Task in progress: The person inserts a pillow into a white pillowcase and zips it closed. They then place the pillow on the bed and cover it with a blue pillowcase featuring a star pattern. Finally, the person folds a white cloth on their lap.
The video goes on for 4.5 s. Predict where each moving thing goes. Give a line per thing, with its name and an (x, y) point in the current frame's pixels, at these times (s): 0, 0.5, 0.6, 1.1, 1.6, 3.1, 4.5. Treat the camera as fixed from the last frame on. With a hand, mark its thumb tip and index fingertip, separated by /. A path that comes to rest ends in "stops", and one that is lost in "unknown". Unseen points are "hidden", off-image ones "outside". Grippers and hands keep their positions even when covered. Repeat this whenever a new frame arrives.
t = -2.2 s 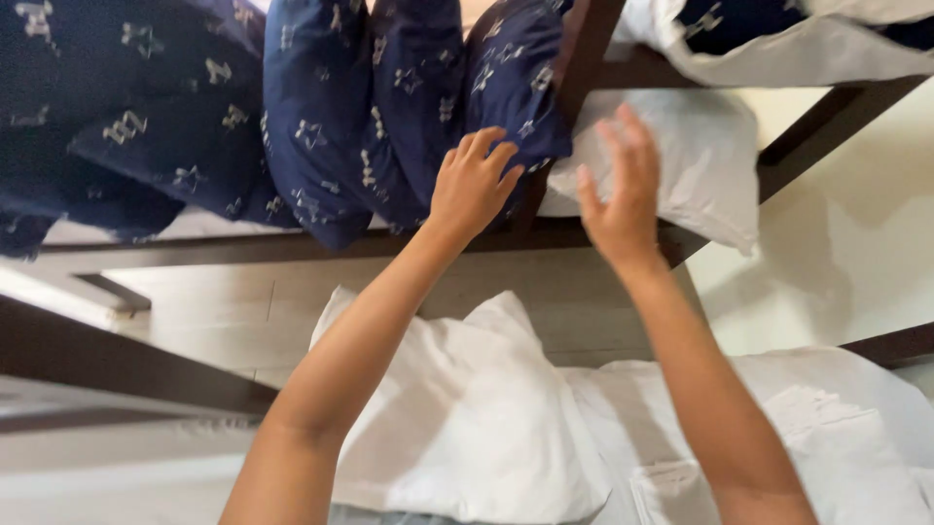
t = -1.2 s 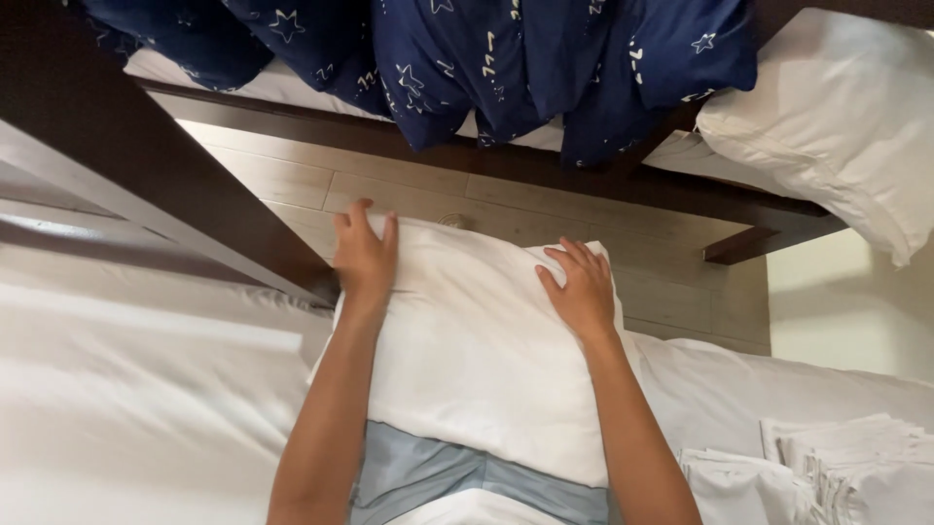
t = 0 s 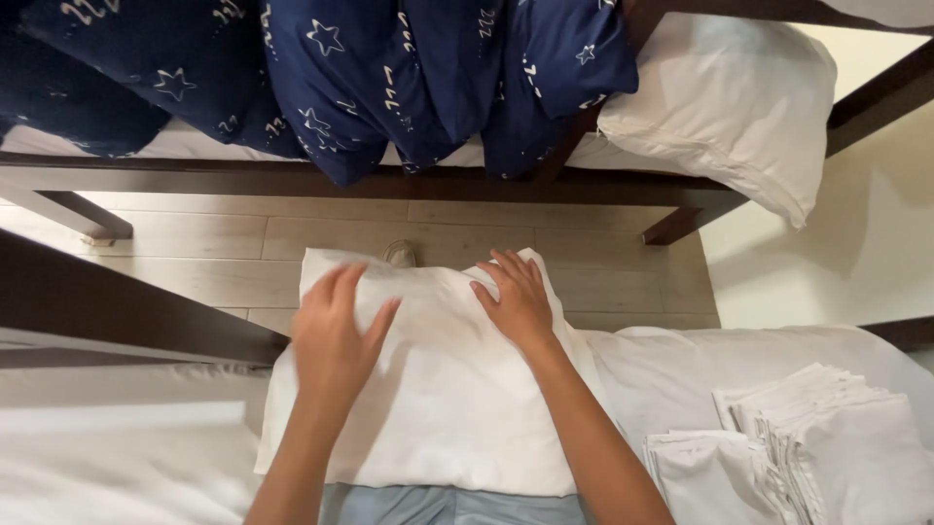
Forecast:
navy star-patterned pillow: (562, 73) (562, 73) (568, 12) (519, 34) (494, 116) (446, 146) (457, 303)
left hand: (393, 302)/(359, 266) (589, 124)/(577, 42) (597, 106)/(600, 33) outside (379, 194)/(371, 195) (377, 129)/(404, 106) (246, 373)/(255, 327)
right hand: (474, 286)/(481, 266) (476, 279)/(488, 260) (483, 280)/(493, 258) (486, 272)/(493, 261) (585, 254)/(569, 232) (523, 167)/(485, 116) (736, 335)/(753, 298)

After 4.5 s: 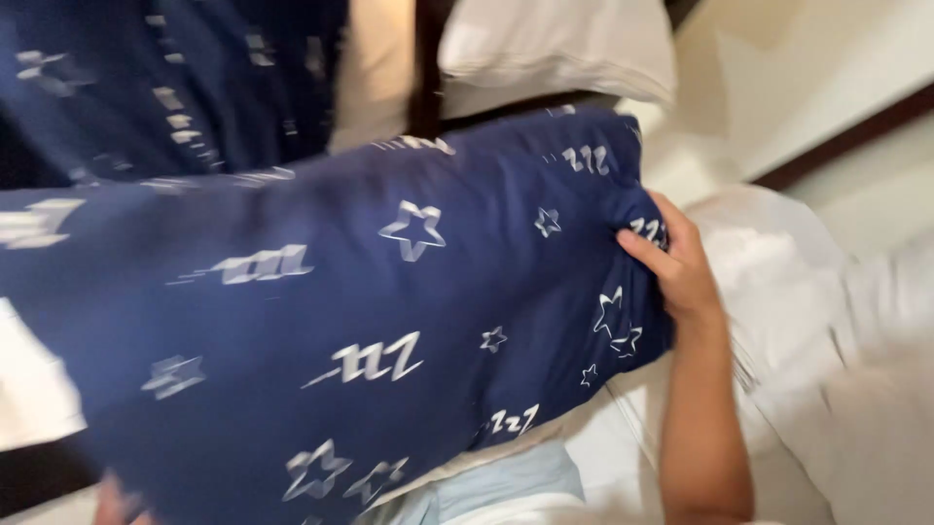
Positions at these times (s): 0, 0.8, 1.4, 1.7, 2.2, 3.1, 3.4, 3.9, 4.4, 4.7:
navy star-patterned pillow: (358, 306) (353, 351) (355, 352) (368, 365) (397, 368) (378, 394) (404, 376) (375, 362) (407, 313) (385, 346)
left hand: (171, 463)/(163, 412) (237, 437)/(176, 394) (340, 396)/(275, 349) (347, 405)/(279, 360) (218, 312)/(146, 277) (118, 358)/(39, 342) (179, 334)/(87, 318) (172, 363)/(123, 350) (62, 427)/(73, 374) (255, 460)/(216, 387)
right hand: (613, 239)/(620, 197) (432, 398)/(420, 321) (450, 382)/(442, 319) (281, 355)/(259, 270) (308, 400)/(295, 324) (315, 420)/(296, 351) (301, 416)/(281, 350) (574, 253)/(593, 230) (683, 249)/(677, 213) (620, 273)/(608, 258)

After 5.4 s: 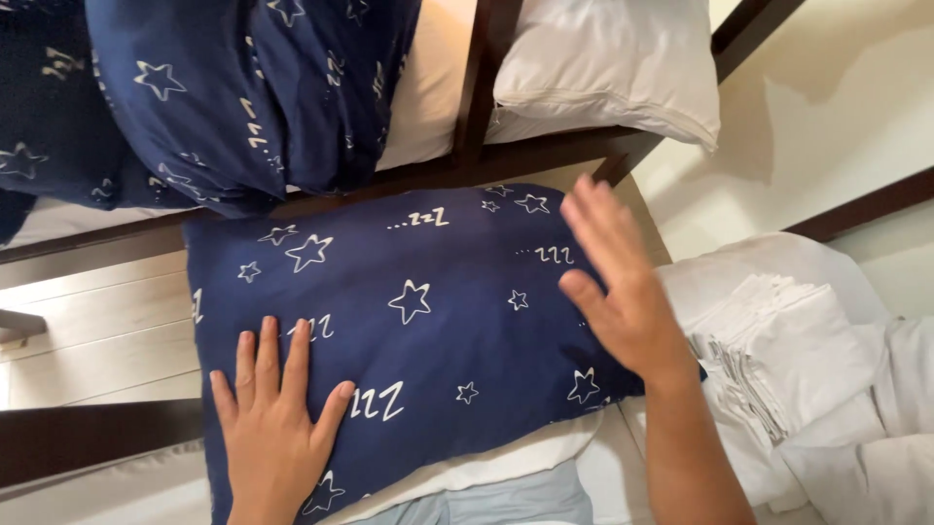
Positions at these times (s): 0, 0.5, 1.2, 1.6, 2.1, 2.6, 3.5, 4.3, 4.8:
navy star-patterned pillow: (416, 335) (415, 344) (411, 332) (402, 336) (437, 328) (437, 336) (435, 312) (406, 296) (441, 289)
left hand: (351, 383)/(301, 326) (350, 396)/(298, 338) (338, 402)/(287, 344) (342, 401)/(286, 343) (460, 344)/(430, 283) (268, 357)/(201, 348) (303, 401)/(261, 340) (416, 380)/(360, 318) unknown
right hand: (550, 277)/(556, 207) (509, 246)/(512, 189) (485, 397)/(489, 324) (644, 336)/(643, 317) (448, 341)/(441, 278) (586, 267)/(600, 242) (665, 281)/(669, 247) (502, 324)/(510, 264) (664, 373)/(679, 352)

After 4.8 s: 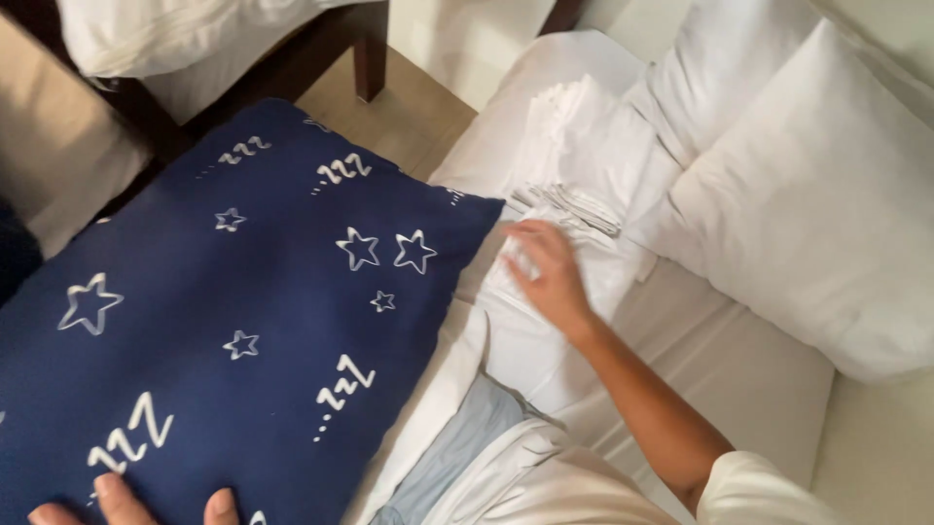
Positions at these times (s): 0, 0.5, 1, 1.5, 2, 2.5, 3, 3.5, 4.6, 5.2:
navy star-patterned pillow: (203, 360) (244, 322) (178, 387) (265, 374) (317, 405) (254, 460) stops
white pillowcase: (547, 314) (561, 282) (530, 251) (623, 256) (570, 153) outside outside outside outside outside
right hand: (506, 258)/(507, 230) (558, 255)/(568, 233) (494, 172)/(485, 141) (600, 263)/(594, 242) outside outside outside (5, 204)/(15, 190) (64, 207)/(22, 197) (2, 267)/outside

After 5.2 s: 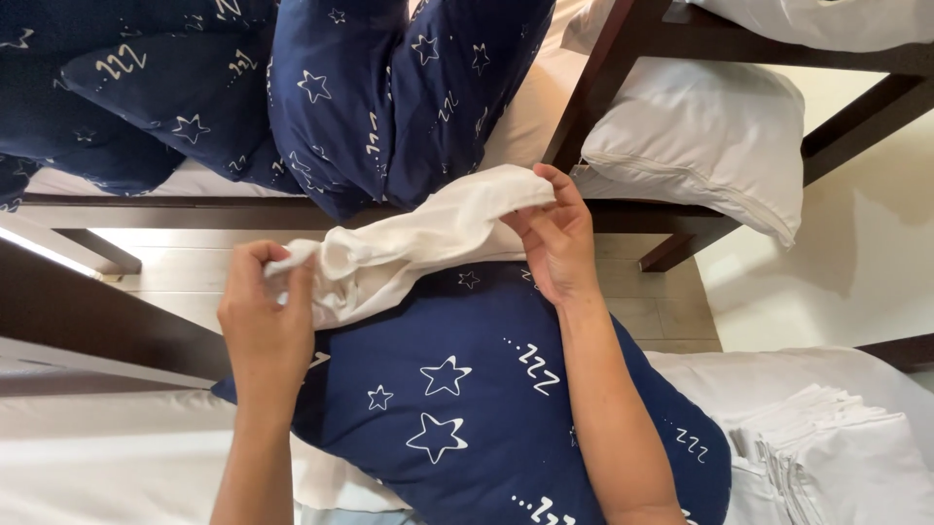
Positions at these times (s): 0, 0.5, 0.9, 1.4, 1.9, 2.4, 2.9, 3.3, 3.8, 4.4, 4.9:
navy star-patterned pillow: (489, 394) (489, 394) (489, 394) (489, 394) (489, 394) (489, 394) (489, 394) (489, 394) (489, 394) (523, 381) (523, 376)
white pillowcase: (416, 241) (405, 220) (406, 244) (396, 248) (391, 254) (394, 252) (416, 250) (422, 247) (601, 246) outside (824, 412)
left hand: (308, 258)/(286, 255) (443, 161)/(448, 154) (455, 235)/(453, 226) (439, 232)/(444, 240) (446, 238)/(448, 244) (446, 240)/(448, 238) (426, 230)/(416, 214) (440, 239)/(436, 230) (501, 316)/(500, 285) (456, 302)/(464, 277) (456, 305)/(461, 281)
right hand: (523, 206)/(534, 167) (534, 199)/(549, 184) (474, 238)/(471, 227) (471, 233)/(466, 230) (483, 225)/(470, 235) (460, 241)/(467, 235) (533, 202)/(539, 192) (478, 255)/(503, 181) (624, 240)/(627, 219) outside (727, 466)/(765, 456)

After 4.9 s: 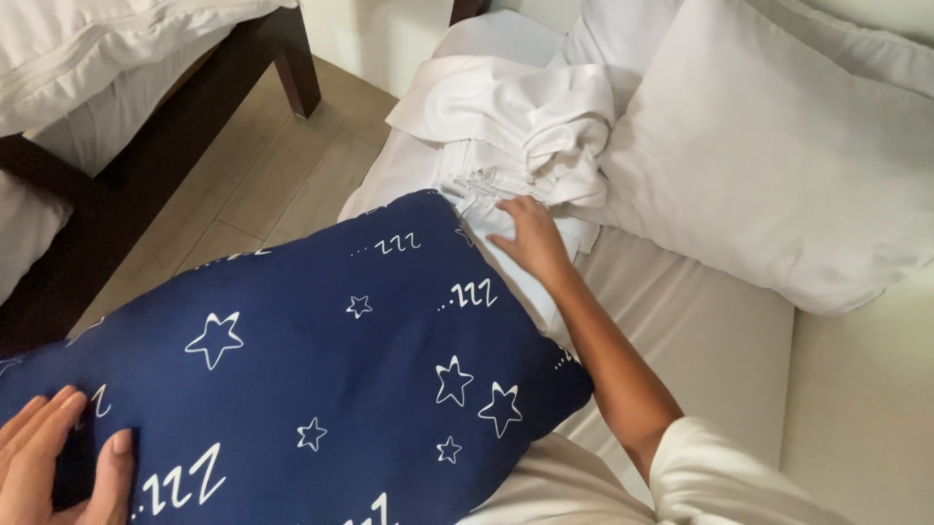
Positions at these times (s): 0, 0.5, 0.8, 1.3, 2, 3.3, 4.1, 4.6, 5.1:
navy star-patterned pillow: (292, 379) (295, 389) (285, 395) (263, 478) stops
white pillowcase: (525, 270) (525, 250) (520, 187) outside outside outside outside outside outside
left hand: (119, 445)/(79, 431) (115, 451)/(71, 431) (120, 444)/(67, 423) outside outside outside outside outside outside
right hand: (490, 240)/(500, 205) (525, 203)/(532, 191) (578, 141)/(577, 138) outside outside outside outside outside outside

